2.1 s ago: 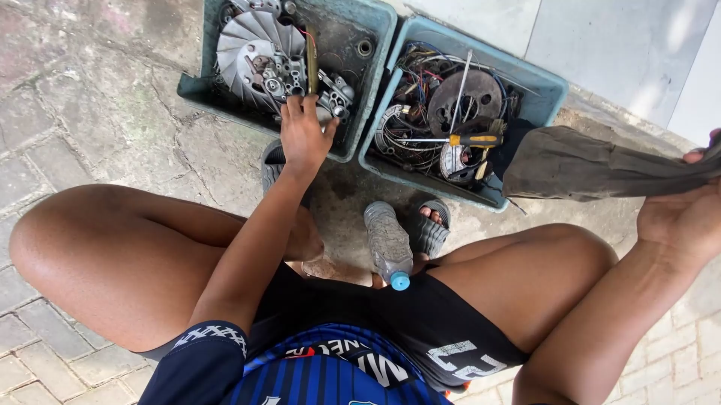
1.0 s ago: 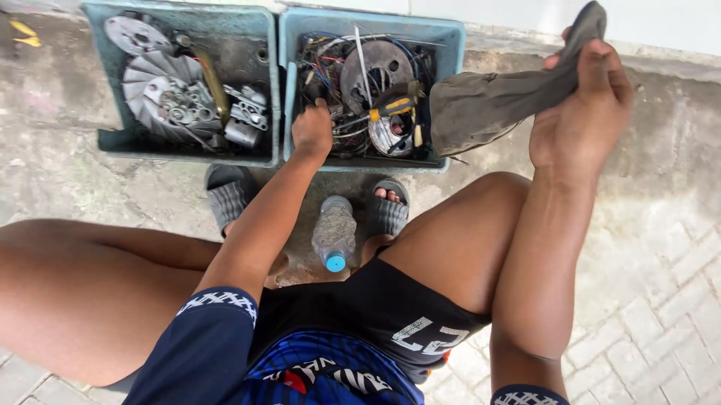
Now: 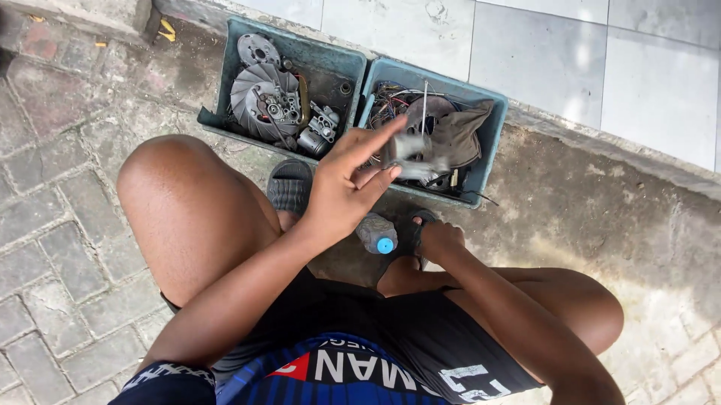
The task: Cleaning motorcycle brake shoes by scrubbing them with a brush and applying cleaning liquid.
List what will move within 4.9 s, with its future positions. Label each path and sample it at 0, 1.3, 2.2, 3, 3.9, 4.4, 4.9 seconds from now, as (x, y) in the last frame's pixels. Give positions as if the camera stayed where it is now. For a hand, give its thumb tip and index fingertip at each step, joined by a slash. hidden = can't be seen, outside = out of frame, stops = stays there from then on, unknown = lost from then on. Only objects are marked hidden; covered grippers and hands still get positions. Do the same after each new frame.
curved metal brake shoe: (403, 158) (342, 146) (340, 174) (350, 177) (362, 194) (365, 189) (352, 190)
clear plastic bottle with blue cap: (376, 233) (396, 183) (388, 251) (397, 279) (425, 271) (420, 269) (420, 285)
left hand: (396, 170)/(394, 121) (335, 117)/(356, 117) (339, 152)/(352, 164) (348, 160)/(353, 171) (363, 187)/(362, 191) (364, 192)/(361, 190) (342, 174)/(354, 182)
right hand: (420, 247)/(429, 238) (408, 183)/(408, 167) (371, 208)/(384, 224) (383, 243)/(381, 249) (411, 241)/(425, 247) (404, 240)/(422, 246) (393, 256)/(409, 255)

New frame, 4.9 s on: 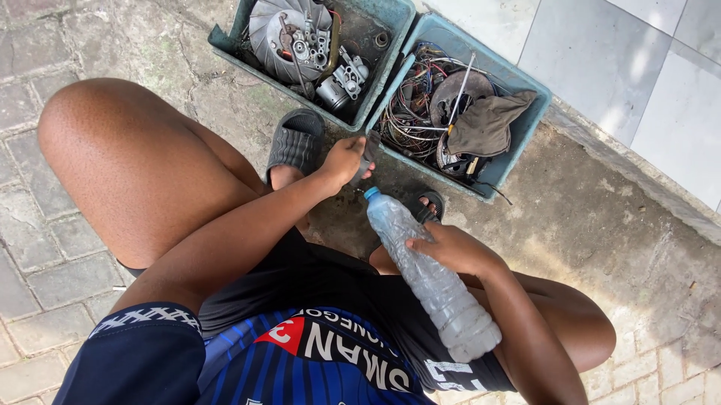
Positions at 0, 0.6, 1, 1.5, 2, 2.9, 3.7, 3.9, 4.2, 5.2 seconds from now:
curved metal brake shoe: (367, 155) (365, 151) (359, 141) (369, 147) (377, 141) (383, 156) (403, 128) (434, 113) (451, 106) (446, 85)
clear plastic bottle with blue cap: (430, 275) (407, 205) (385, 204) (384, 221) stops
gray-brown rag: (487, 124) (487, 124) (487, 124) (487, 124) (506, 115) (473, 140) (474, 154) (495, 162) stops
wooden paintbrush with black tip: (472, 165) (472, 165) (472, 165) (472, 165) hidden hidden hidden (548, 106) (610, 18) (660, 126)
left hand: (363, 138)/(372, 148) (368, 136)/(359, 148) (358, 134)/(353, 129) (372, 139)/(367, 141) (388, 136)/(378, 139) (390, 129)/(391, 135) (414, 101)/(427, 112) (453, 82)/(463, 103) (486, 54)/(497, 82) (471, 51)/(478, 54)
right hand: (408, 241)/(421, 239) (410, 207)/(425, 183) (390, 219)/(398, 196) (404, 233)/(406, 210) (457, 139)/(452, 112) (470, 151)/(471, 150) (484, 133)/(491, 135) (549, 99)/(541, 104) (600, 34)/outside (639, 99)/(619, 76)

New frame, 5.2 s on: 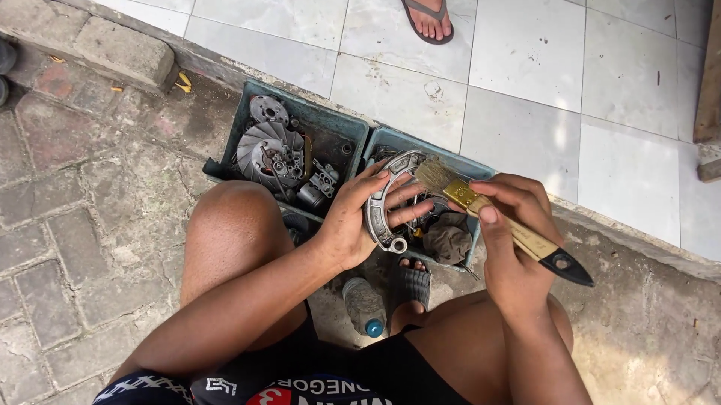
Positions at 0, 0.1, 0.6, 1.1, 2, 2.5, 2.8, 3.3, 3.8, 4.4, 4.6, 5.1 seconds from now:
curved metal brake shoe: (376, 198) (386, 196) (400, 196) (395, 207) (397, 216) (389, 200) (392, 215) (396, 203) (390, 192) (383, 181) stops
wooden paintbrush with black tip: (501, 223) (501, 210) (480, 226) (459, 232) (470, 234) (444, 250) (450, 247) (447, 253) (444, 257) (454, 254) (476, 263) (443, 255)
left hand: (387, 175)/(396, 173) (395, 179)/(408, 174) (410, 179)/(428, 156) (400, 181)/(418, 162) (407, 179)/(428, 174) (393, 169)/(414, 168) (406, 181)/(428, 180) (405, 176)/(422, 172) (405, 170)/(422, 159) (393, 157)/(410, 147) (386, 150)/(404, 133) (391, 156)/(409, 137)
right hand: (488, 205)/(477, 188) (468, 195)/(480, 181) (441, 180)/(464, 171) (430, 184)/(442, 179) (429, 184)/(442, 182) (394, 212)/(399, 210) (410, 204)/(415, 208) (394, 218)/(402, 219) (393, 235)/(404, 242) (407, 224)/(417, 231) (416, 226)/(424, 231) (409, 207)/(411, 212)

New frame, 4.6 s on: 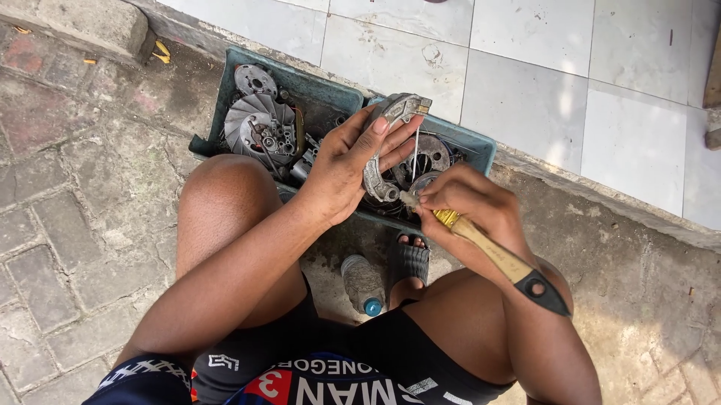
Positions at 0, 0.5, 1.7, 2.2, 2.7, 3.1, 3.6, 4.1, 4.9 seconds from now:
curved metal brake shoe: (375, 150) (381, 153) (394, 175) (390, 176) (385, 176) (390, 178) (390, 186) (386, 164) (396, 164)
wooden paintbrush with black tip: (482, 245) (446, 237) (487, 200) (499, 213) (492, 214) (445, 217) (447, 229) (417, 257) (453, 214)
left hand: (383, 123)/(403, 102) (388, 129)/(408, 107) (402, 156)/(424, 134) (396, 155)/(422, 135) (391, 146)/(416, 135) (388, 144)/(409, 136) (389, 150)/(412, 152) (389, 142)/(406, 121) (396, 156)/(414, 129)
right hand: (416, 206)/(426, 212) (409, 185)/(411, 191) (450, 156)/(458, 158) (451, 166)/(464, 155) (444, 158)/(463, 152) (414, 163)/(413, 158) (415, 180)/(418, 181) (374, 202)/(368, 210) (428, 165)/(429, 160)

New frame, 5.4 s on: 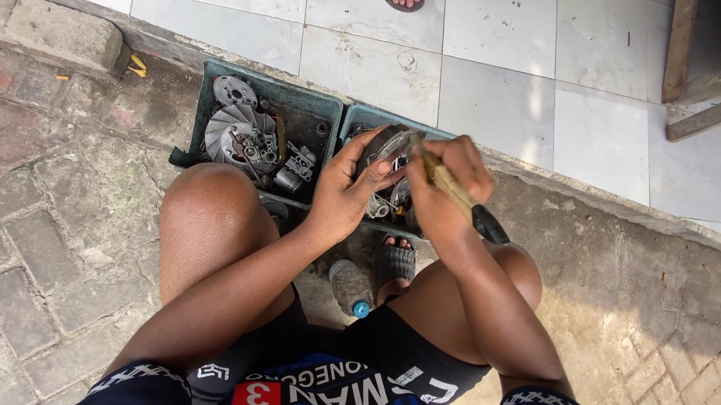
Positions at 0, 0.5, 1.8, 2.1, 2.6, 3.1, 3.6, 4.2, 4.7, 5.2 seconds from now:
curved metal brake shoe: (381, 160) (377, 159) (367, 178) (377, 184) (382, 193) (386, 189) (376, 180) (383, 185) (383, 170) (383, 177)
wooden paintbrush with black tip: (454, 189) (515, 178) (493, 188) (503, 196) (462, 210) (451, 205) (423, 220) (437, 216) (404, 249) (411, 232)
left hand: (384, 160)/(391, 127) (379, 159)/(385, 128) (362, 144)/(396, 150) (375, 157)/(407, 157) (384, 171)/(404, 152) (379, 156)/(400, 136) (382, 153)/(399, 115) (374, 157)/(384, 130) (360, 156)/(371, 133) (355, 156)/(354, 136)
right hand: (424, 151)/(426, 150) (449, 138)/(463, 129) (430, 144)/(435, 138) (438, 146)/(446, 136) (415, 165)/(416, 147) (411, 157)/(412, 149) (378, 179)/(380, 182) (403, 170)/(403, 151) (379, 207)/(378, 204) (393, 185)/(389, 185)

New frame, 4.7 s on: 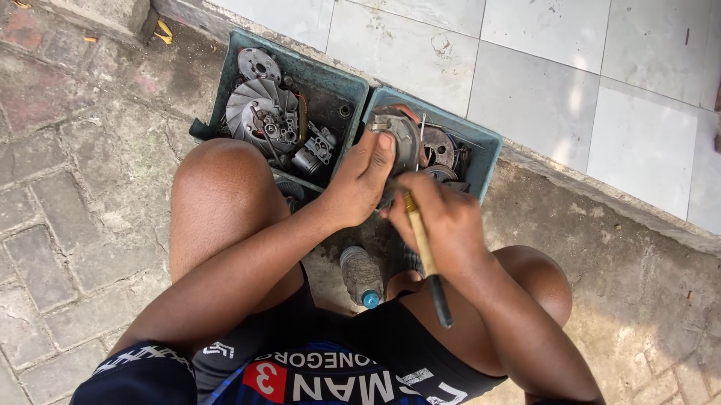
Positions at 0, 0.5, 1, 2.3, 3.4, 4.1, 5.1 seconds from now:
curved metal brake shoe: (406, 155) (404, 162) (409, 180) (404, 171) (402, 206) (409, 187) (406, 170)
wooden paintbrush with black tip: (421, 242) (430, 224) (433, 224) (484, 227) (439, 266) (433, 251) (437, 241)
left hand: (383, 138)/(397, 113) (376, 137)/(376, 115) (406, 155)/(412, 137) (344, 103)/(427, 126) (399, 150)/(429, 201) (382, 128)/(428, 178) (363, 113)/(423, 151)
right hand: (399, 195)/(397, 191) (415, 172)/(411, 172) (423, 159)/(421, 157) (437, 199)/(434, 163) (417, 192)/(413, 200) (423, 190)/(420, 195) (407, 197)/(411, 198)

